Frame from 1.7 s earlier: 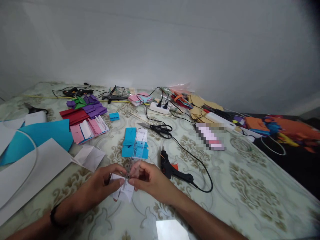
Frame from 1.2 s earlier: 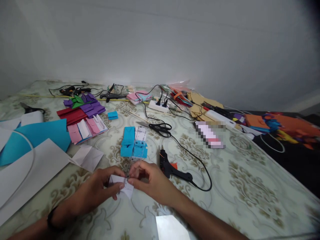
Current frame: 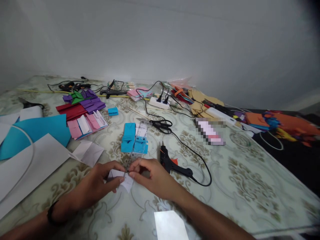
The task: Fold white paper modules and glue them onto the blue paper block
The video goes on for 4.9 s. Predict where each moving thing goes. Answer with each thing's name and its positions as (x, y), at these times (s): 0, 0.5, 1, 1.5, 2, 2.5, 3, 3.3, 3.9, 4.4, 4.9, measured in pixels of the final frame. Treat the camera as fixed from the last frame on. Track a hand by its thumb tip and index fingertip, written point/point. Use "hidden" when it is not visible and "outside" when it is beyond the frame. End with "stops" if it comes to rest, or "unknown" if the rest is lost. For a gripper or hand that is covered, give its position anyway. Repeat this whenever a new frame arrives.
clear plastic ruler: (138, 145) (137, 147) (135, 147) (135, 147) (135, 147) (134, 146) (134, 146) (135, 147) (136, 145) (123, 145) (133, 148)
left hand: (124, 177)/(124, 176) (124, 173)/(126, 176) (125, 175)/(128, 173) (124, 175)/(127, 172) (124, 180)/(126, 171) (124, 179)/(125, 170) (124, 181)/(120, 187) (126, 181)/(123, 185) (124, 179)/(122, 185) (123, 172)/(119, 181) (124, 174)/(126, 181)
right hand: (128, 173)/(128, 175) (129, 171)/(130, 171) (127, 173)/(129, 173) (127, 173)/(129, 173) (127, 173)/(129, 174) (127, 176)/(130, 180) (125, 182)/(129, 186) (126, 180)/(131, 188) (125, 179)/(131, 185) (126, 178)/(129, 177) (132, 166)/(134, 171)

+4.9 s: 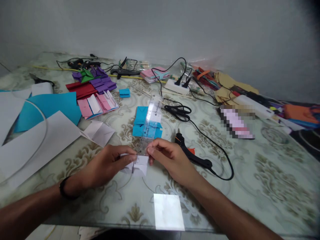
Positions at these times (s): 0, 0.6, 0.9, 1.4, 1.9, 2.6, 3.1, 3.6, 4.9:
white folded paper module: (137, 164) (131, 160) (131, 162) (133, 163) (133, 169) (136, 173) (136, 175) (135, 169) (127, 141)
clear plastic ruler: (150, 128) (148, 132) (132, 147) (134, 149) stops
left hand: (136, 156)/(137, 164) (131, 151)/(130, 158) (132, 152)/(131, 160) (132, 154)/(131, 163) (135, 159)/(131, 169) (138, 166)/(133, 174) (138, 166)/(133, 175) (138, 161)/(134, 169) (131, 147)/(128, 142)
right hand: (146, 149)/(147, 155) (151, 147)/(153, 154) (143, 160)/(148, 168) (142, 156)/(146, 162) (149, 157)/(152, 165) (142, 162)/(146, 170) (140, 163)/(144, 170) (151, 149)/(143, 155) (187, 139)/(189, 140)

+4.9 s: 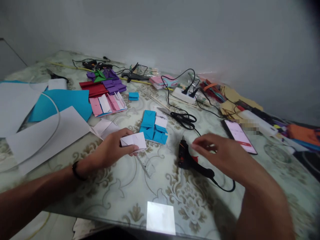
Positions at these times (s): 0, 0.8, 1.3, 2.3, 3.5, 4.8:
white folded paper module: (134, 141) (136, 139) (140, 144) (140, 143) (137, 141) (143, 147)
black hot glue gun: (190, 161) (213, 151) (182, 165) (178, 165) (180, 158) (175, 163)
left hand: (138, 147)/(135, 142) (134, 143)/(132, 135) (136, 147)/(137, 139) (134, 147)/(136, 141) (134, 144)/(134, 138) (133, 147)/(140, 145)
right hand: (193, 146)/(194, 147) (200, 153)/(197, 147) (162, 164)/(165, 166) (161, 163)/(166, 169) (164, 157)/(177, 166) (159, 161)/(172, 170)

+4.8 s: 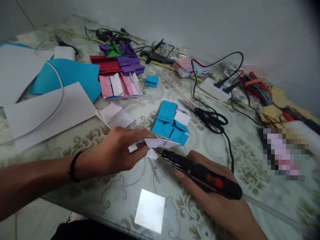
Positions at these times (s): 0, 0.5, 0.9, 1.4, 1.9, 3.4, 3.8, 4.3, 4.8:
white folded paper module: (157, 145) (157, 145) (156, 142) (155, 139) (156, 142) (155, 142) (155, 140) (154, 139) (153, 138)
black hot glue gun: (199, 174) (200, 174) (206, 176) (206, 177) (205, 174) (207, 170) (207, 168) (208, 167) (205, 166)
left hand: (145, 142)/(154, 141) (144, 141)/(156, 141) (143, 137)/(152, 140) (144, 137)/(152, 136) (144, 139)/(154, 139) (144, 140)/(153, 139) (143, 138)/(150, 139) (142, 137)/(148, 138) (142, 137)/(148, 137)
right hand: (176, 166)/(193, 182) (177, 166)/(195, 182) (179, 167)/(198, 184) (180, 168)/(198, 184) (182, 165)/(204, 184) (184, 162)/(203, 180) (184, 161)/(204, 179) (183, 161)/(203, 178) (181, 164)/(192, 174)

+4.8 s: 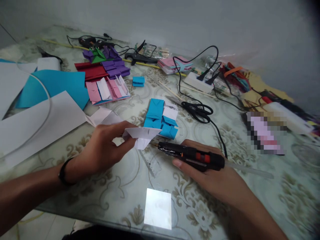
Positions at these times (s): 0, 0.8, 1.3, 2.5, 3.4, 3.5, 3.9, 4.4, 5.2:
white folded paper module: (142, 136) (139, 132) (138, 130) (148, 145) (146, 158) (147, 158) (145, 156) (146, 155) (128, 117)
black hot glue gun: (190, 155) (196, 141) (200, 146) stops
left hand: (132, 136)/(137, 135) (132, 132)/(131, 135) (135, 132)/(129, 137) (145, 151)/(146, 159) (146, 154)/(142, 159) (146, 155)/(143, 160) unknown
right hand: (170, 157)/(182, 164) (195, 152)/(198, 143) (151, 165)/(154, 153) (154, 154)/(158, 160) (148, 156)/(154, 162) (149, 155)/(154, 161) (154, 150)/(156, 158) (151, 153)/(158, 162) (151, 162)/(147, 147)

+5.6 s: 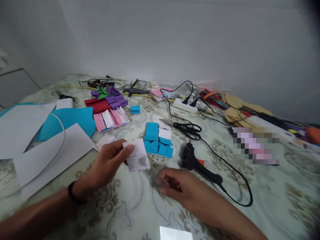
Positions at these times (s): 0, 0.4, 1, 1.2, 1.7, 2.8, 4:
white folded paper module: (137, 155) (147, 173) (151, 176) (152, 177) (151, 177) (148, 177) (147, 178)
clear plastic ruler: (161, 177) (196, 160) (179, 162) (180, 163) (181, 163) (184, 167) (183, 168)
left hand: (134, 145)/(129, 160) (144, 160)/(136, 178) (147, 164)/(146, 181) (147, 163)/(149, 181) (150, 165)/(147, 181) (149, 172)/(145, 177) (148, 173)/(145, 180)
right hand: (159, 187)/(163, 190) (175, 160)/(177, 164) (158, 167)/(162, 172) (157, 166)/(162, 173) (156, 168)/(156, 167) (153, 172)/(151, 171) (151, 173)/(149, 178)

